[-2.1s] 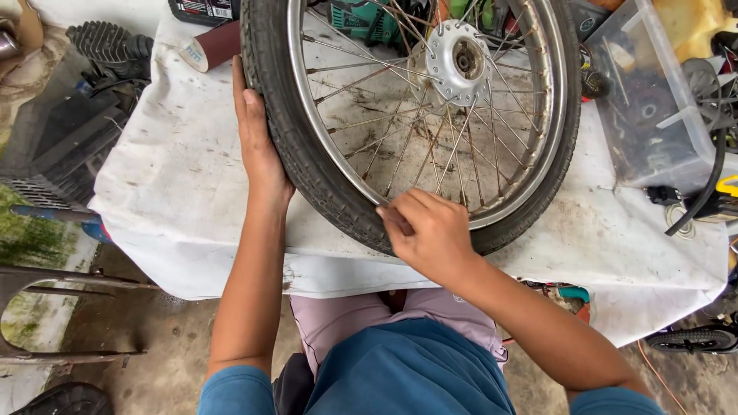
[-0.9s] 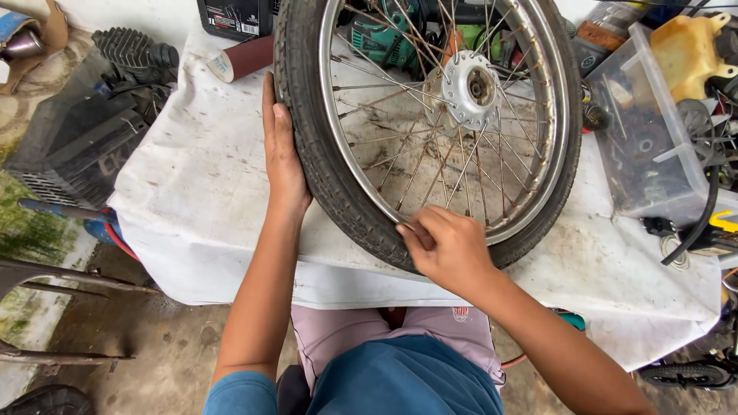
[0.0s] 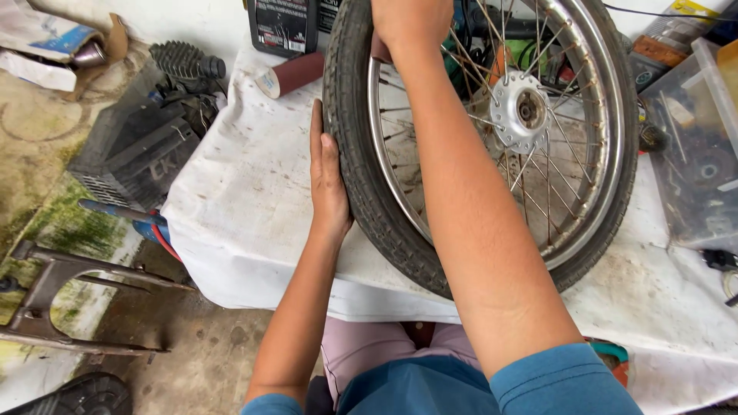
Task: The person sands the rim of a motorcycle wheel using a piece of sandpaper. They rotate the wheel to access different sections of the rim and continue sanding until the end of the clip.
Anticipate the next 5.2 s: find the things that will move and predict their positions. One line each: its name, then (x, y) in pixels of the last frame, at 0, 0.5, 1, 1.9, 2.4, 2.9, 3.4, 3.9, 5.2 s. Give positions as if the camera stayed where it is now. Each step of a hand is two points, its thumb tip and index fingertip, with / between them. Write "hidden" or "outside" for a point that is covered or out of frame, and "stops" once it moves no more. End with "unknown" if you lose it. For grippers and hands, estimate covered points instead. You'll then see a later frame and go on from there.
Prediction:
spoked motorcycle wheel with black tire: (505, 115) (481, 127) (512, 112) stops
folded reddish-brown sandpaper piece: (379, 48) outside (633, 58) (615, 156) (574, 161) (550, 174) (564, 162) (560, 137) (538, 138)
left hand: (320, 136)/(308, 103) (321, 139)/(310, 109) (344, 143)/(300, 107) (614, 170)/(608, 178) (587, 144)/(585, 138) (563, 147)/(535, 150) (568, 131)/(568, 125) (562, 113)/(550, 88) (540, 159)/(554, 127)
right hand: (397, 14)/(408, 15) outside (682, 0)/(624, 18) (630, 184)/(611, 185) (573, 166)/(584, 146) (569, 181)/(572, 148) (562, 170)/(562, 119) (547, 172)/(542, 154) (541, 171)/(548, 161)

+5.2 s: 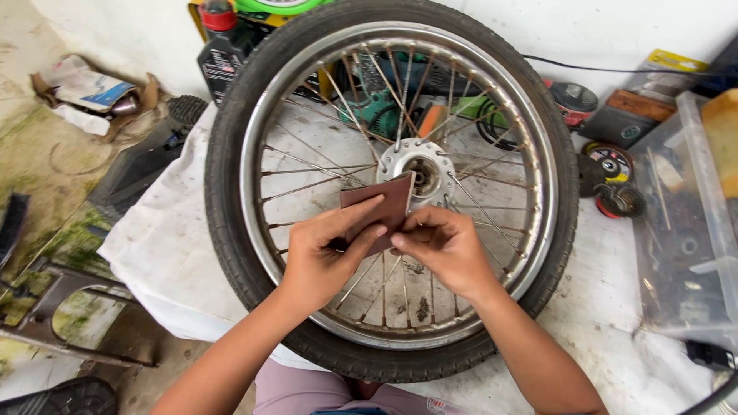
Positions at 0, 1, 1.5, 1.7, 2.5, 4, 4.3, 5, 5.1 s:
spoked motorcycle wheel with black tire: (406, 173) (401, 176) (395, 172) (393, 172) (392, 166) hidden (395, 170) (403, 186) (402, 186)
folded reddish-brown sandpaper piece: (381, 210) (557, 185) (548, 151) (539, 138) (547, 161) (551, 141) (543, 125) stops
left hand: (378, 231)/(380, 202) (298, 144)/(276, 69) (268, 136)/(271, 70) stops
right hand: (393, 241)/(403, 231) (541, 183)/(576, 187) (536, 151)/(568, 147) (524, 138)/(558, 136) (530, 164)/(563, 153) (527, 144)/(565, 144) (520, 129)/(557, 131) stops

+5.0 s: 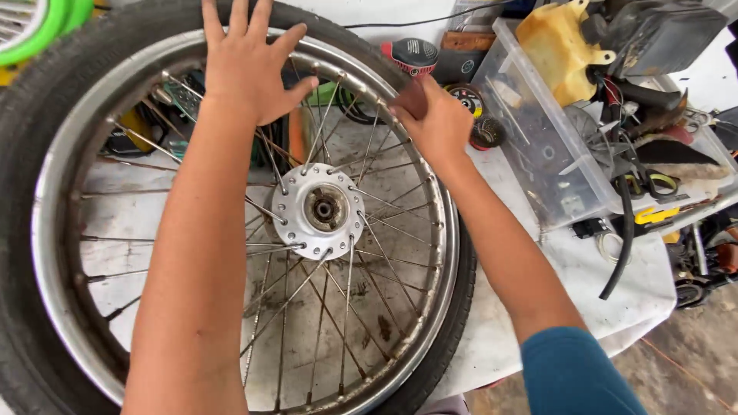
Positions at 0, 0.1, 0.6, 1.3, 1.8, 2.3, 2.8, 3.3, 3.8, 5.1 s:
folded reddish-brown sandpaper piece: (412, 99) (408, 98) (429, 115) (423, 106) (413, 108) (404, 95) (416, 105) (430, 122) (413, 99) (372, 67)
right hand: (393, 110)/(420, 96) (394, 109)/(418, 96) (408, 121)/(432, 109) (403, 114)/(430, 107) (398, 109)/(421, 98) (390, 100)/(415, 88) (400, 112)/(428, 107) (410, 125)/(438, 117) (395, 106)/(415, 96) (357, 70)/(375, 52)

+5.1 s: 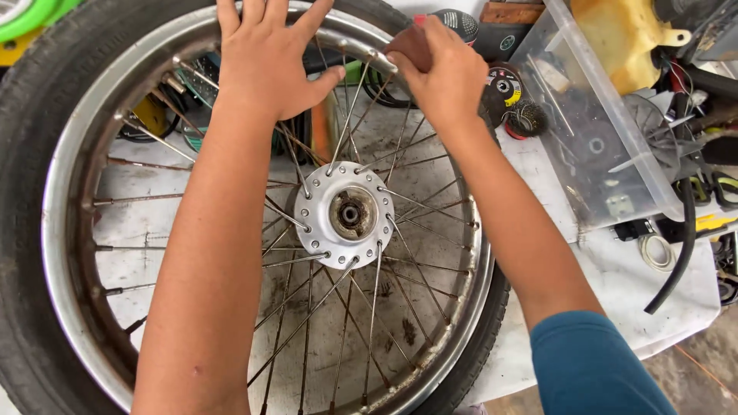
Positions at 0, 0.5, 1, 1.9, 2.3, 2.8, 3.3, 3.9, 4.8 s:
spoked motorcycle wheel with black tire: (323, 219) (324, 222) (325, 219) (323, 219) (331, 218) (334, 219) (322, 230) (325, 235) (341, 250)
folded reddish-brown sandpaper piece: (409, 48) (381, 29) (443, 69) (453, 82) outside (417, 20) (233, 8) (158, 51) (119, 55)
left hand: (343, 67)/outside (341, 68)/(319, 2) (341, 67)/(316, 8) (309, 29)/outside (216, 59)/outside (111, 114)/(67, 38) (32, 119)/outside (10, 190)/outside outside
right hand: (392, 52)/(414, 32) (363, 39)/(381, 12) (416, 86)/(450, 75) (428, 91)/(455, 65) (262, 20)/outside (397, 30)/(422, 7) (216, 33)/outside (153, 48)/(151, 11) (68, 56)/(103, 63)

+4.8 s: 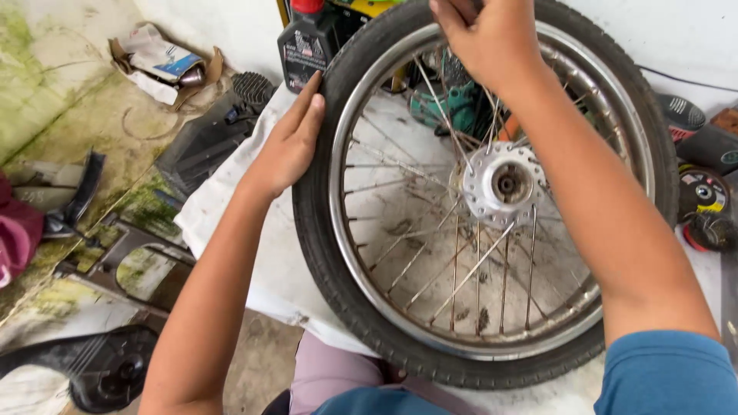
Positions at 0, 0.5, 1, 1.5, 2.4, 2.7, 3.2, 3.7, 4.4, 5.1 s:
folded reddish-brown sandpaper piece: (464, 9) (335, 131) (332, 206) (407, 38) (505, 23) (508, 21) (513, 18) (597, 36) (567, 30) (378, 77)
left hand: (319, 98)/(318, 75) (282, 176)/(300, 135) (271, 181)/(303, 140) (302, 184)/(305, 147) (331, 193)/(308, 146) (330, 189)/(312, 142) (329, 193)/(310, 149) (326, 196)/(311, 150) (324, 195)/(308, 150) (301, 182)/(300, 149)
right hand: (440, 2)/(456, 9) (334, 159)/(334, 143) (332, 236)/(339, 194) (387, 43)/(419, 21) (440, 20)/(465, 12) (417, 33)/outside (465, 40)/(471, 23) (551, 53)/(608, 28) (540, 37)/(566, 23) (373, 78)/(376, 66)

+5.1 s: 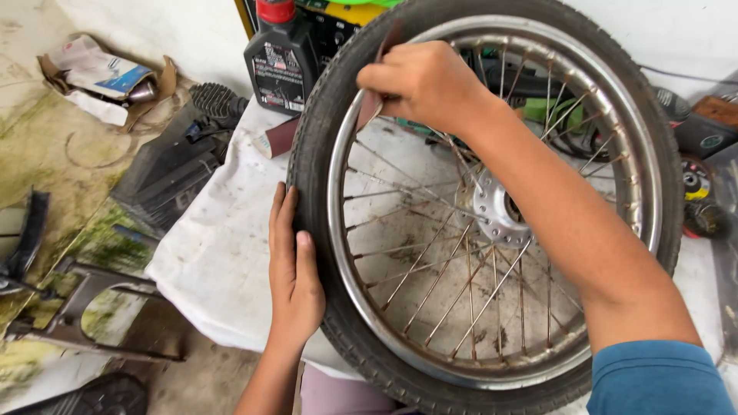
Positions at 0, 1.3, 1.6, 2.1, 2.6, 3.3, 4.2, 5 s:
spoked motorcycle wheel with black tire: (496, 207) (505, 202) (504, 213) (504, 213) (504, 213) (490, 201) (481, 192) (494, 200)
folded reddish-brown sandpaper piece: (371, 98) (348, 268) (413, 363) (476, 375) (461, 392) outside (632, 354) (668, 217)
left hand: (301, 235)/(292, 192) (287, 255)/(281, 202) (417, 412)/(410, 327) (434, 384)/(476, 390) (431, 402)/(463, 399) outside (590, 365)/(606, 352) (652, 234)/(673, 209)
right hand: (365, 99)/(369, 87) (354, 353)/(365, 281) (450, 394)/(439, 368) (691, 337)/(696, 318) (711, 257)/(704, 246) (680, 259)/(655, 258) (671, 250)/(647, 246) (682, 263)/(654, 253)

